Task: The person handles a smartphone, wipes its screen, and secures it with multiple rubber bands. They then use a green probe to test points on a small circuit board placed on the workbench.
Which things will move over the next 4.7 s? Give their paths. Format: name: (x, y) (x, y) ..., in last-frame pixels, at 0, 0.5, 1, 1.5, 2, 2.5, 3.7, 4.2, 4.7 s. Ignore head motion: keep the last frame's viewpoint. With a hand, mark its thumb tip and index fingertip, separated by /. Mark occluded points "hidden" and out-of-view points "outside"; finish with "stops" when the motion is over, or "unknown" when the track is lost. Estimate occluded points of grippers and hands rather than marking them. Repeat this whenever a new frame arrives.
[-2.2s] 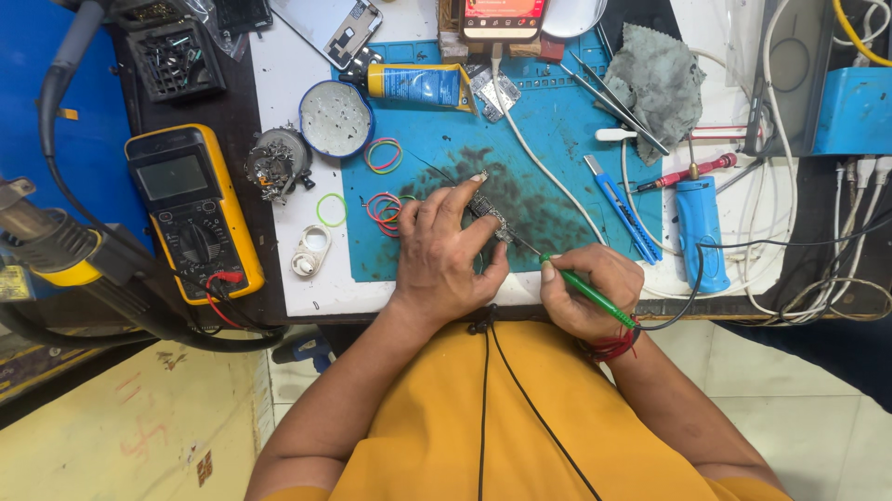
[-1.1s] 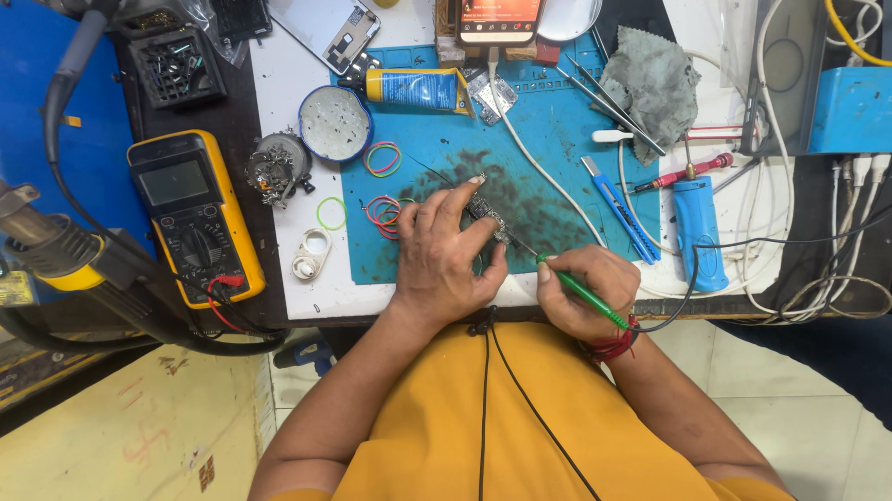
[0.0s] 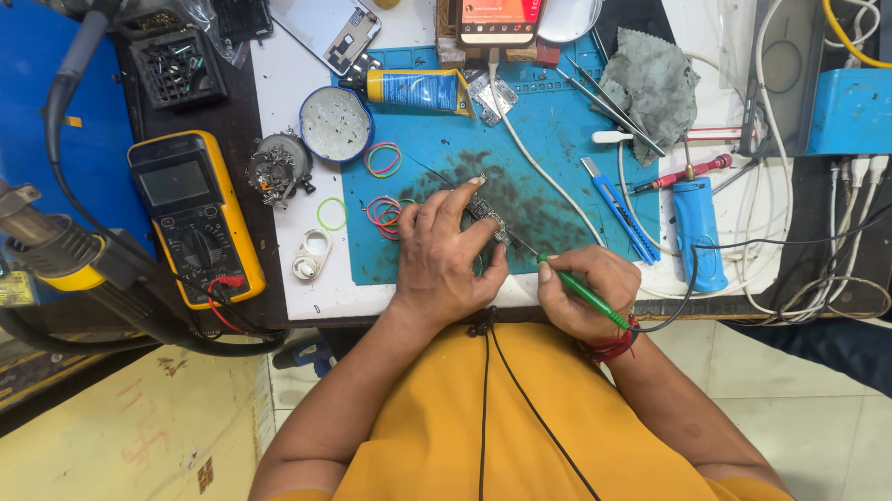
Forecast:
left hand: (501, 251)/(494, 226) (501, 251)/(494, 226) (501, 250)/(494, 225) (502, 251)/(495, 226) (501, 250)/(495, 225) (501, 249)/(493, 223) (490, 236)/(477, 217) stops
right hand: (545, 265)/(558, 263) (544, 264)/(557, 261) (545, 264)/(558, 261) (545, 264)/(558, 261) (546, 263)/(559, 261) (550, 259)/(562, 258) (540, 248)/(554, 250) stops

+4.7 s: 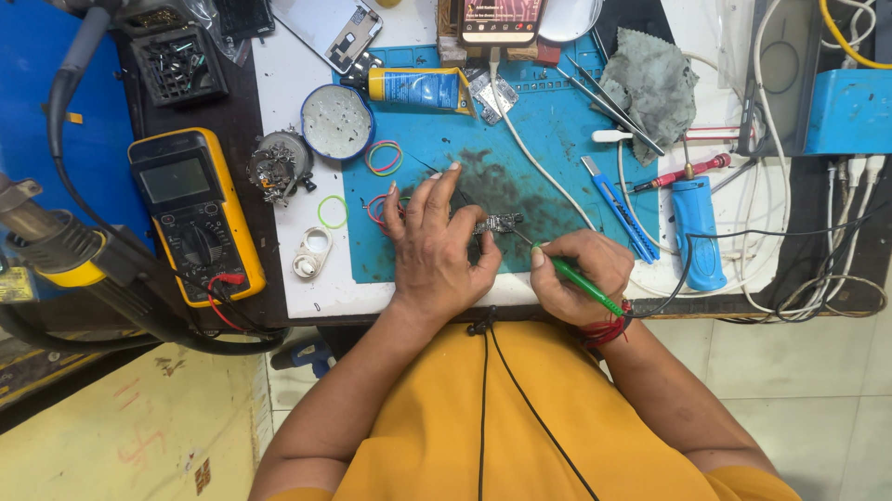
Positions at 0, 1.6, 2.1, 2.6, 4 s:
green-handled soldering probe: (571, 274) outside outside outside (584, 269)
right hand: (539, 249)/(552, 251) outside unknown

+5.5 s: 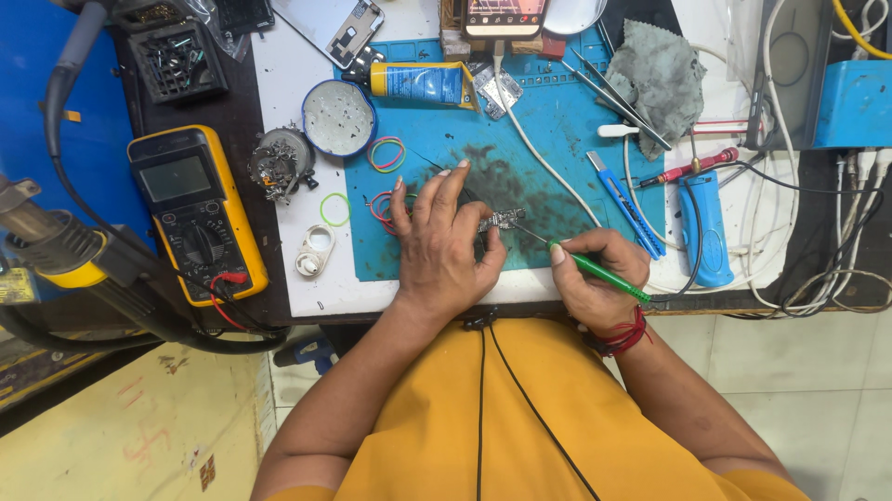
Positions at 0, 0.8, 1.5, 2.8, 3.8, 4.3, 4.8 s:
green-handled soldering probe: (588, 264) (589, 264) (586, 265) (584, 264) (610, 247) (704, 132) (630, 286)
small circuit board: hidden (496, 218) (495, 219) (494, 218) (492, 205) (489, 205) (464, 188)
metal tweezers: (620, 103) (620, 103) (620, 103) (620, 103) (620, 103) (620, 103) (544, 252)
right hand: (557, 247)/(569, 247) (558, 246)/(570, 246) (554, 247)/(565, 247) (553, 246)/(564, 245) (582, 210)/(578, 209) (679, 125)/(694, 114) (575, 268)/(612, 266)

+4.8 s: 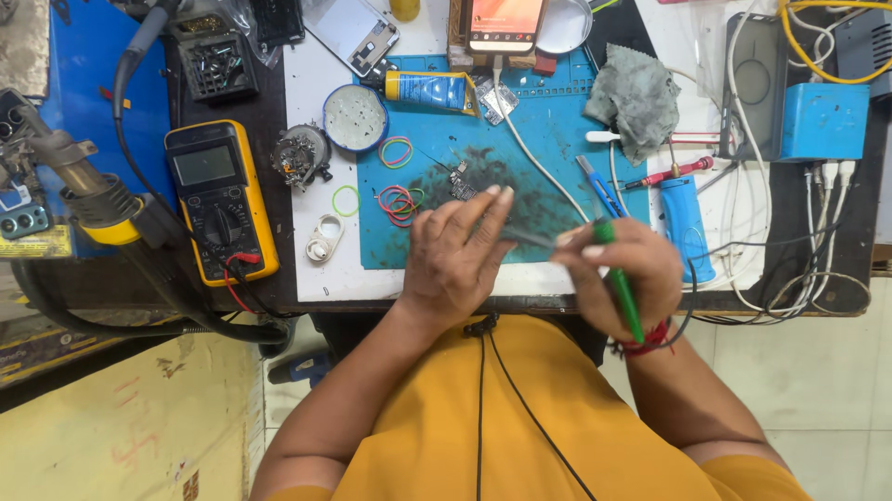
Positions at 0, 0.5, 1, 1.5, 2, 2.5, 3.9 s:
green-handled soldering probe: (613, 267) (571, 238) (556, 248) (558, 249) (569, 253) (565, 259) (561, 264)
metal tweezers: (537, 239) (296, 164) (304, 156) (292, 160) (423, 210) (436, 216) (437, 217)
left hand: (503, 243)/(503, 198) (353, 165)/(336, 146) (341, 141)/(330, 137) (335, 139)/(322, 138) (468, 210)/(461, 206) (476, 213)/(467, 211) (476, 213)/(468, 212)
right hand: (565, 255)/(597, 247) (539, 246)/(554, 219) (529, 244)/(535, 226) (537, 244)/(540, 228) (547, 240)/(554, 229) (539, 244)/(552, 244) (536, 247)/(547, 246)

